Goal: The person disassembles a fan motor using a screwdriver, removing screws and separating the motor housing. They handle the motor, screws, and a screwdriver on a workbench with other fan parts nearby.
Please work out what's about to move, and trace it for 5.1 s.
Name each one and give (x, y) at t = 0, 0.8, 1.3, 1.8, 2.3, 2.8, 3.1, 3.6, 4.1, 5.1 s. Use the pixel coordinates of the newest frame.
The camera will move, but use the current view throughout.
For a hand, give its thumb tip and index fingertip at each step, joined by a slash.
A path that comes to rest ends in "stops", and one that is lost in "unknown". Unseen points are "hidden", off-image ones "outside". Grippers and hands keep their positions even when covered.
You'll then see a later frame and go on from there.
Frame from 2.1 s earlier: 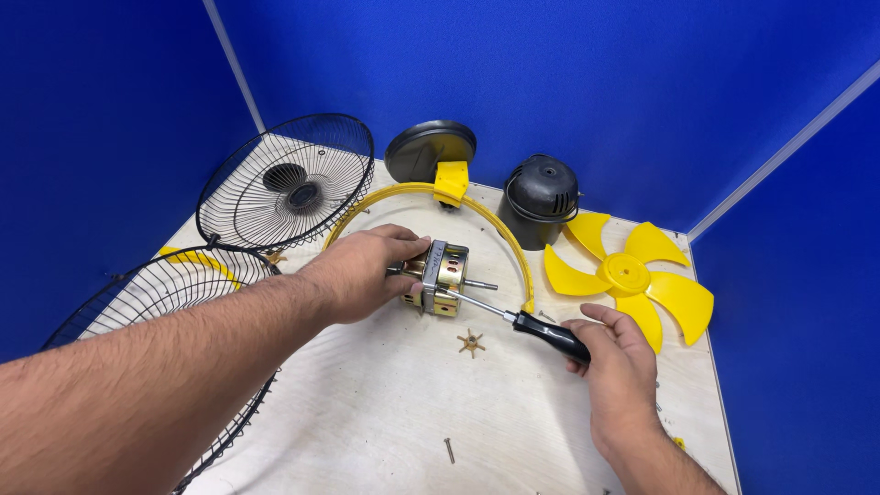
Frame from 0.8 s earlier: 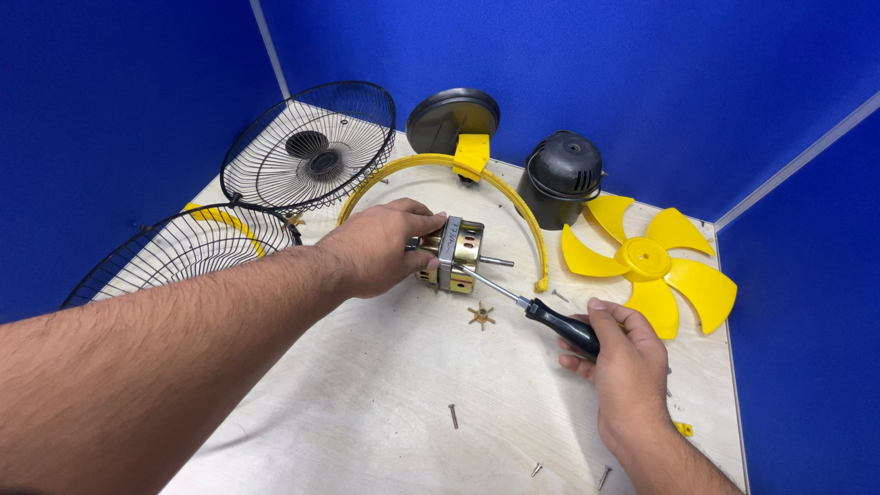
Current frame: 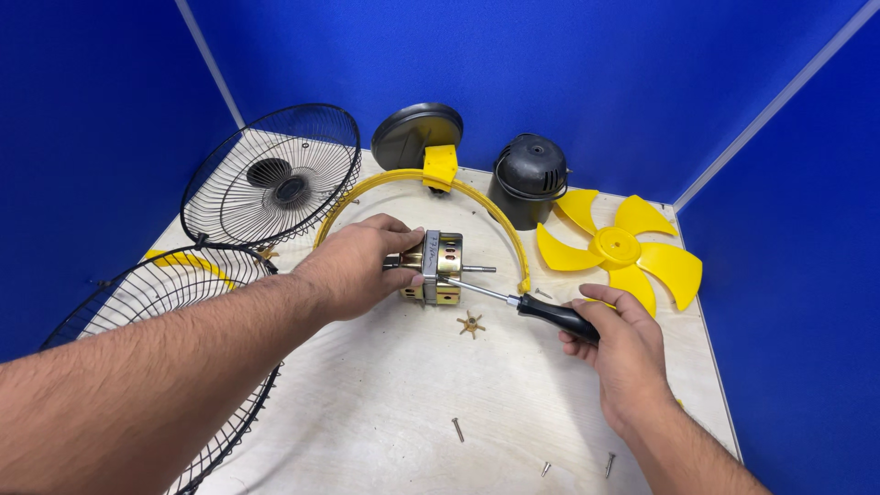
right hand: (582, 301)/(579, 293) (583, 308)/(585, 315) (582, 304)/(571, 321) (577, 292)/(576, 285) (576, 290)/(572, 293) (588, 288)/(574, 307) (590, 288)/(577, 302) (588, 295)/(591, 289) stops

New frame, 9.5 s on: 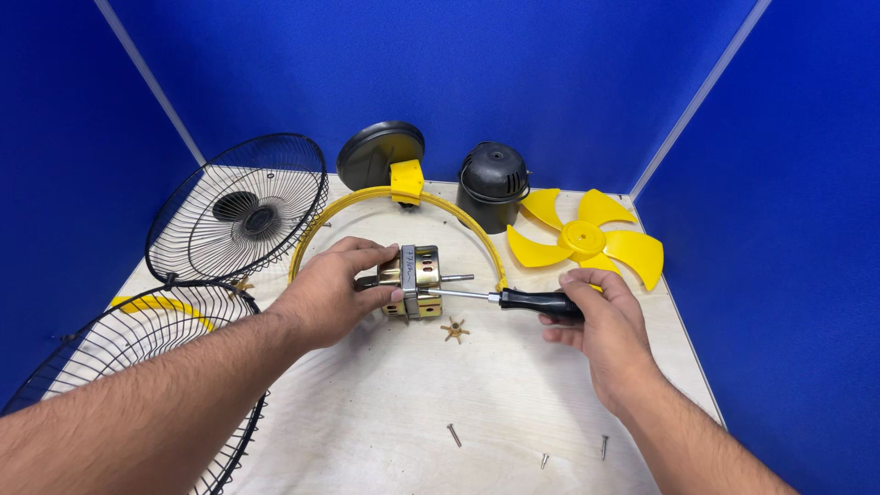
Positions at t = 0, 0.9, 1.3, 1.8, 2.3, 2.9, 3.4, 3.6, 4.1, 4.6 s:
right hand: (570, 279)/(567, 280) (566, 283)/(563, 268) (571, 288)/(565, 275) (566, 269)/(569, 260) (571, 274)/(571, 257) (571, 269)/(568, 259) (572, 276)/(569, 261) (568, 274)/(565, 268) (567, 276)/(563, 258) (564, 270)/(559, 278)

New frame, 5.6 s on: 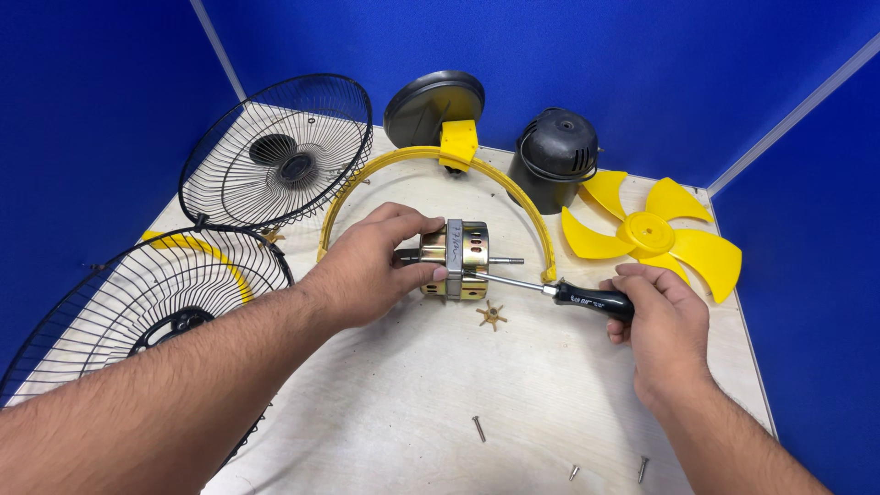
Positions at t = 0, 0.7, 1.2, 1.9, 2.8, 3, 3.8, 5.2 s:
black-handled screwdriver: (567, 294) (562, 291) (563, 292) (563, 278) (588, 297) (593, 297) (603, 278) (555, 296)
long silver screw: (469, 272) (469, 272) (469, 272) (469, 272) hidden hidden (468, 257) (441, 302)
left hand: (444, 271)/(441, 225) (445, 271)/(438, 226) (438, 273)/(412, 235) (444, 286)/(427, 267) (447, 294)/(434, 281) (474, 294)/(472, 255) (467, 260)/(459, 270) (433, 308)/(432, 307)
right hand: (623, 280)/(617, 274) (625, 283)/(621, 273) (634, 281)/(626, 267) (623, 265)/(616, 264) (666, 304)/(644, 304) (674, 306)/(651, 307) (675, 297)/(655, 301) (552, 321)/(560, 301)

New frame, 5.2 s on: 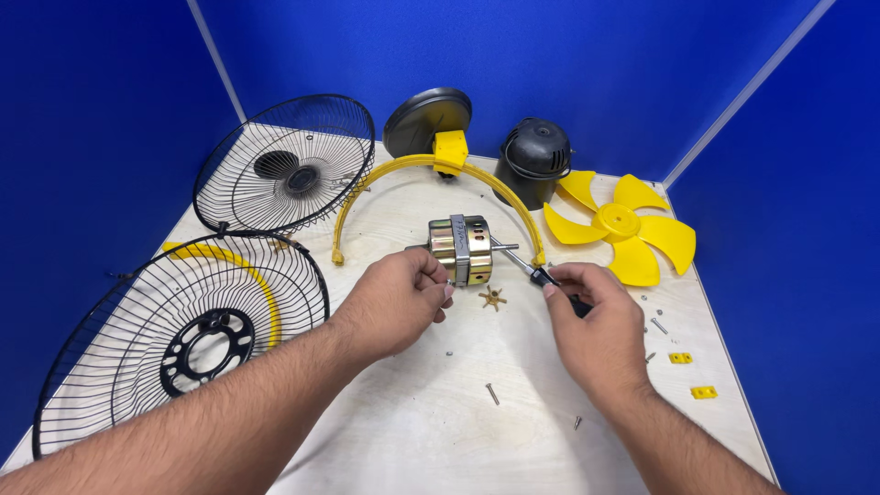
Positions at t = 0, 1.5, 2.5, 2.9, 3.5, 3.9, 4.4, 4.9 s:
long silver screw: (451, 283) (455, 331) (669, 320) (671, 317) (661, 316) stops
small metal nut: (448, 353) hidden hidden (682, 319) (669, 315) (669, 312) (670, 309) (670, 305)
left hand: (446, 288)/(443, 289) (455, 349)/(446, 336) (681, 318)/(675, 317) (692, 313)/(676, 312) (683, 308)/(672, 306) (657, 302)/(647, 298) (579, 304)/(573, 297) (514, 281)/(499, 276)
right hand: (550, 294)/(554, 276) (502, 350)/(510, 351) (686, 329)/(690, 320) (687, 322)/(693, 317) (681, 318)/(688, 312) (680, 300)/(681, 299) (609, 295)/(609, 291) (553, 293)/(551, 283)

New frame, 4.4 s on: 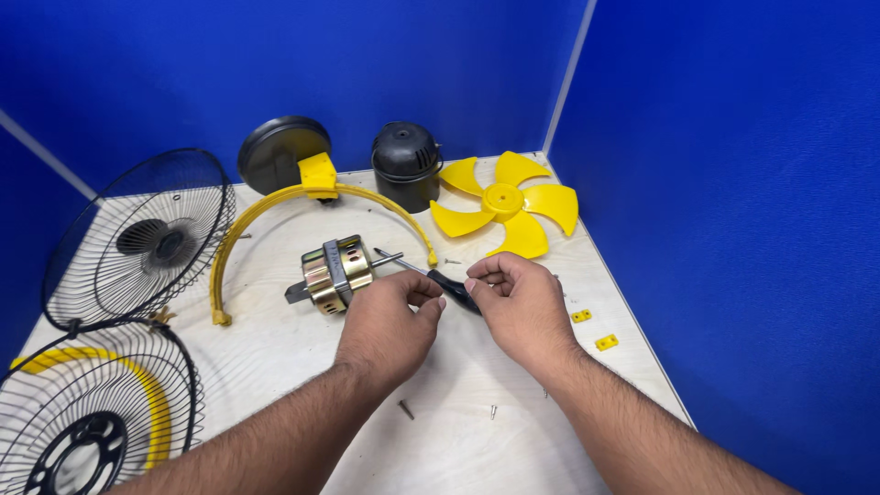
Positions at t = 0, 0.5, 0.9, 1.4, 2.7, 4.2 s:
brass-colored fan motor: (335, 272) (335, 272) (353, 269) (355, 271) (345, 280) (333, 267)
left hand: (438, 305)/(436, 298) (361, 301)/(353, 299) (338, 302)/(295, 247) (324, 309)/(300, 242) (303, 258)/(289, 264) (333, 296)/(302, 257)
right hand: (471, 285)/(474, 280) (413, 300)/(415, 289) (384, 288)/(387, 269) (365, 305)/(389, 245) (350, 250)/(371, 284) (448, 293)/(448, 281)

